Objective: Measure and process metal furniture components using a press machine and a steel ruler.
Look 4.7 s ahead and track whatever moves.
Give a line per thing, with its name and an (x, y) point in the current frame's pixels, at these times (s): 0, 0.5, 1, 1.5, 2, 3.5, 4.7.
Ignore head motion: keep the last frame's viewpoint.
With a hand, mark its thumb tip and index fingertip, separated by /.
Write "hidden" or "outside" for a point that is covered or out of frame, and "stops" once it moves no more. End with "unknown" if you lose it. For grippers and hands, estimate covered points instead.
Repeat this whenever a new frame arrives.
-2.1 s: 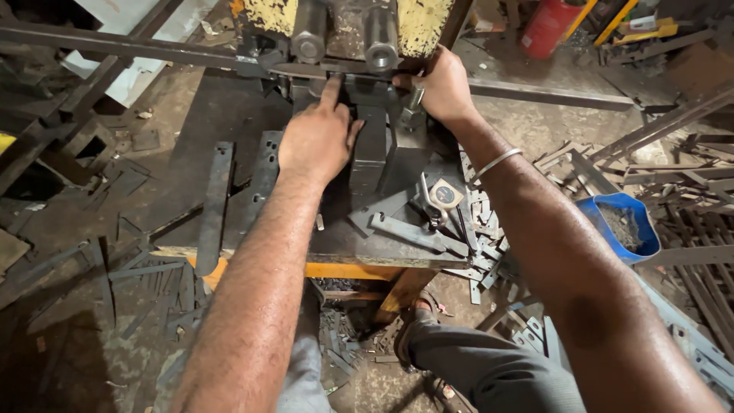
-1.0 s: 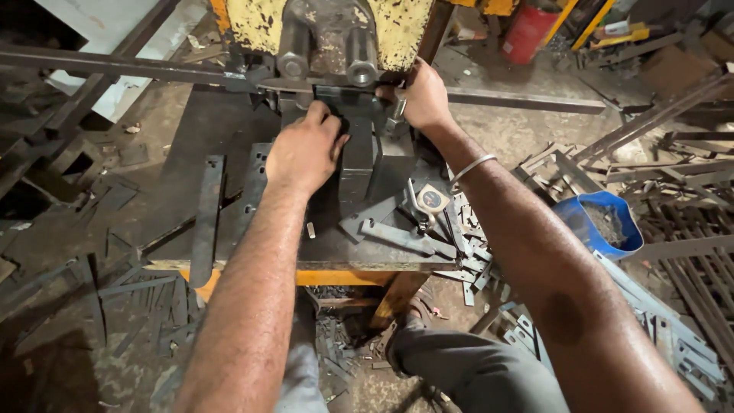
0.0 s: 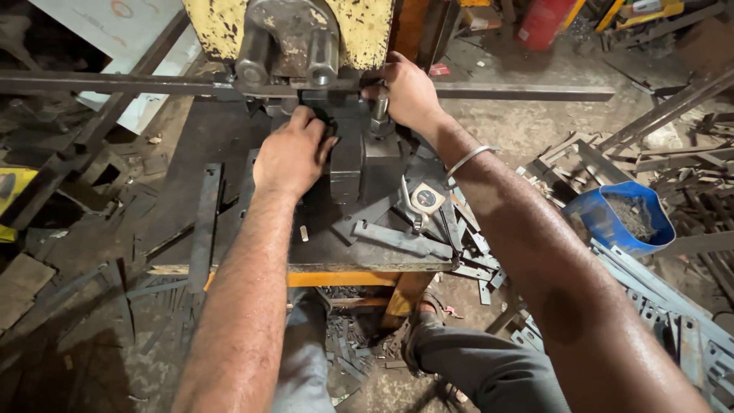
flat steel strip with punched slot: (351, 94) (475, 157) (580, 341) outside outside (368, 374) (390, 369)
orange and white tape measure: (425, 200) (425, 200) (425, 200) (425, 200) (425, 200) (461, 194) (499, 334)
left hand: (333, 142)/(319, 131) (326, 137)/(314, 128) (486, 322)/(488, 298) (606, 396)/(601, 391) (557, 387)/(557, 395) (358, 357)/(367, 348) (365, 369)/(376, 358)
right hand: (367, 93)/(372, 81) (499, 176)/(508, 159) (606, 374)/(642, 360) outside outside (447, 230)/(440, 205) (512, 335)/(510, 325)

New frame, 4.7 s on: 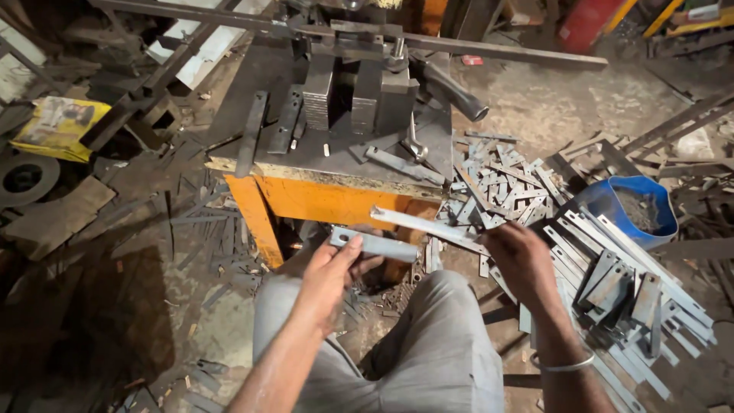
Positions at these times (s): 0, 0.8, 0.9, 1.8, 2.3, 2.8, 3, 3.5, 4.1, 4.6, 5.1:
flat steel strip with punched slot: (374, 244) (400, 231) (400, 231) (399, 238) (401, 240) (401, 239) (401, 240) (401, 239) (403, 239) (416, 261) (410, 263)
orange and white tape measure: (470, 242) (477, 228) (476, 228) (473, 230) (474, 227) (475, 224) (476, 224) (477, 223) (474, 226) (446, 250) (437, 251)
left hand: (354, 238)/(364, 237) (336, 221)/(387, 207) (326, 220)/(386, 207) (342, 225)/(385, 211) (342, 228)/(387, 214) (339, 227)/(386, 213) (339, 227)/(386, 213) (338, 228)/(383, 212) (356, 237)/(385, 217) (394, 265)/(406, 232) (386, 255)/(403, 234)
right hand: (481, 243)/(482, 239) (495, 230)/(499, 225) (497, 229)/(500, 224) (493, 231)/(500, 225) (494, 225)/(503, 222) (498, 222)/(505, 219) (499, 223)/(506, 218) (501, 220)/(508, 216) (494, 230)/(499, 224) (463, 251)/(475, 243) (456, 252)/(469, 243)

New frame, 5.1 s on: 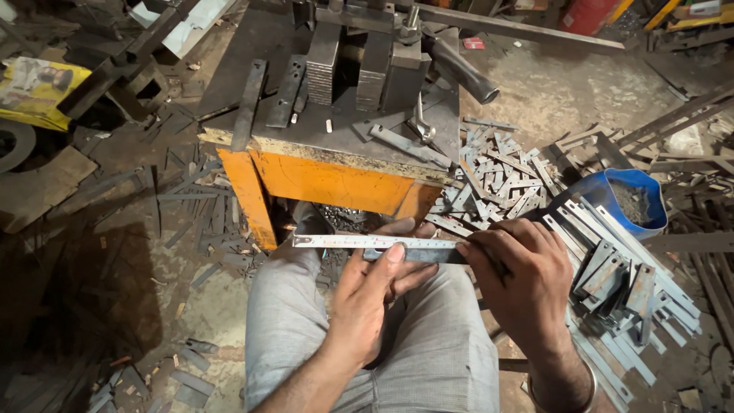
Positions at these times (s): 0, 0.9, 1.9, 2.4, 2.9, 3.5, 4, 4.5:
flat steel strip with punched slot: (415, 256) (417, 255) (418, 255) (418, 255) (418, 256) (416, 257) (406, 255) (391, 256)
orange and white tape measure: (445, 244) (447, 245) (447, 246) (446, 246) (446, 246) (445, 247) (471, 248) (468, 245)
left hand: (392, 246)/(408, 224) (391, 244)/(411, 224) (394, 245)/(410, 224) (395, 245)/(411, 225) (394, 245)/(412, 226) (394, 246)/(412, 225) (392, 255)/(396, 223) (368, 252)/(375, 225)
right hand: (463, 245)/(477, 237) (466, 246)/(479, 238) (467, 246)/(480, 238) (466, 247)/(478, 239) (465, 248)/(480, 239) (464, 248)/(478, 242) (502, 252)/(511, 241) (488, 249)/(503, 243)

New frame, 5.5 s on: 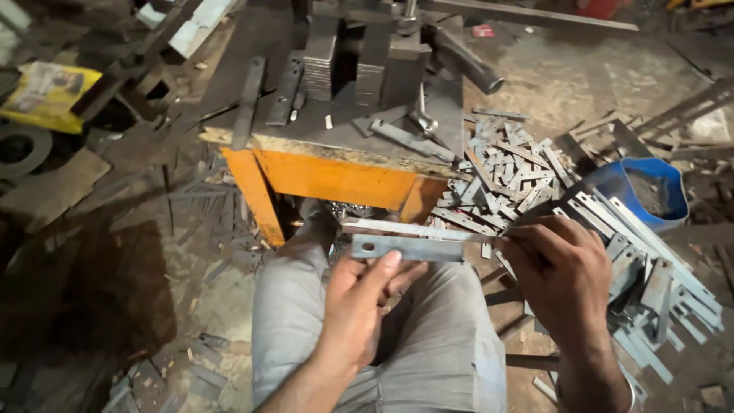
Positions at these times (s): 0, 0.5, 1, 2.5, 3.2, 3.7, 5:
flat steel strip with punched slot: (407, 248) (414, 261) (412, 263) (413, 262) (412, 263) (398, 257) (442, 250)
orange and white tape measure: (473, 237) (454, 251) (452, 252) (452, 251) (451, 253) (503, 223) (434, 113)
left hand: (391, 255)/(398, 240) (393, 254)/(405, 236) (394, 255)/(406, 239) (392, 254)/(404, 234) (392, 254)/(404, 234) (381, 254)/(388, 237) (423, 252)/(429, 236)
right hand: (501, 243)/(509, 234) (475, 252)/(488, 245) (474, 253)/(487, 246) (475, 255)/(487, 245) (473, 257)/(485, 248) (521, 228)/(523, 220) (476, 271)/(470, 280)

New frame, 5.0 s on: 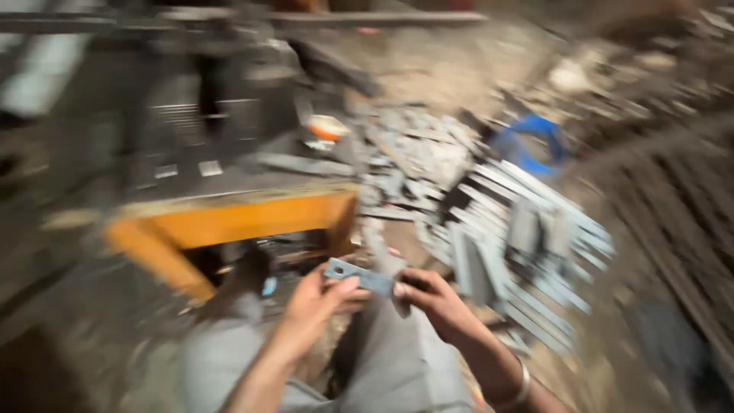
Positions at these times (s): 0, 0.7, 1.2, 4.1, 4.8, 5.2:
flat steel strip with punched slot: (362, 276) (550, 237) (558, 240) hidden hidden hidden
plain flat steel strip: hidden hidden hidden (513, 258) (354, 179) (324, 154)
left hand: (347, 282)/(351, 261) (199, 229)/(219, 228) unknown
right hand: (401, 286)/(399, 294) (541, 251)/(551, 248) (530, 262)/(540, 264) (515, 272)/(523, 272) (376, 195)/(367, 179) (343, 163)/(334, 152)

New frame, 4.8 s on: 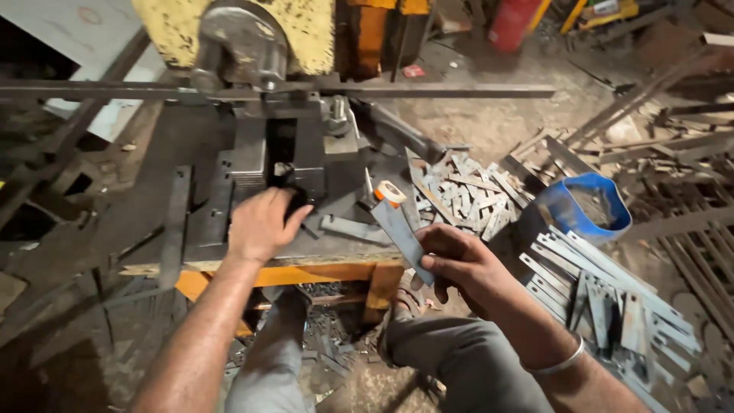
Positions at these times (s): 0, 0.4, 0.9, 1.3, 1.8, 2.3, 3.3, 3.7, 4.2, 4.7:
plain flat steel strip: (403, 240) (373, 211) (359, 141) (364, 99) (342, 93) (325, 94) (318, 94) (319, 94) (317, 93) (317, 100)
left hand: (308, 207)/(290, 194) (349, 189)/(357, 195) (326, 132)/(331, 138) (305, 149)/(295, 131) (306, 154)/(296, 132) (311, 153)/(286, 123) (310, 145)/(279, 133) (307, 142)/(279, 134) (309, 153)/(282, 143) (313, 156)/(287, 144)
right hand: (426, 260)/(416, 240) (393, 224)/(383, 209) (390, 162)/(397, 143) (390, 109)/(390, 101) (359, 102)/(366, 89) (332, 99)/(332, 76) (327, 94)/(335, 68) (330, 98)/(332, 74) stops

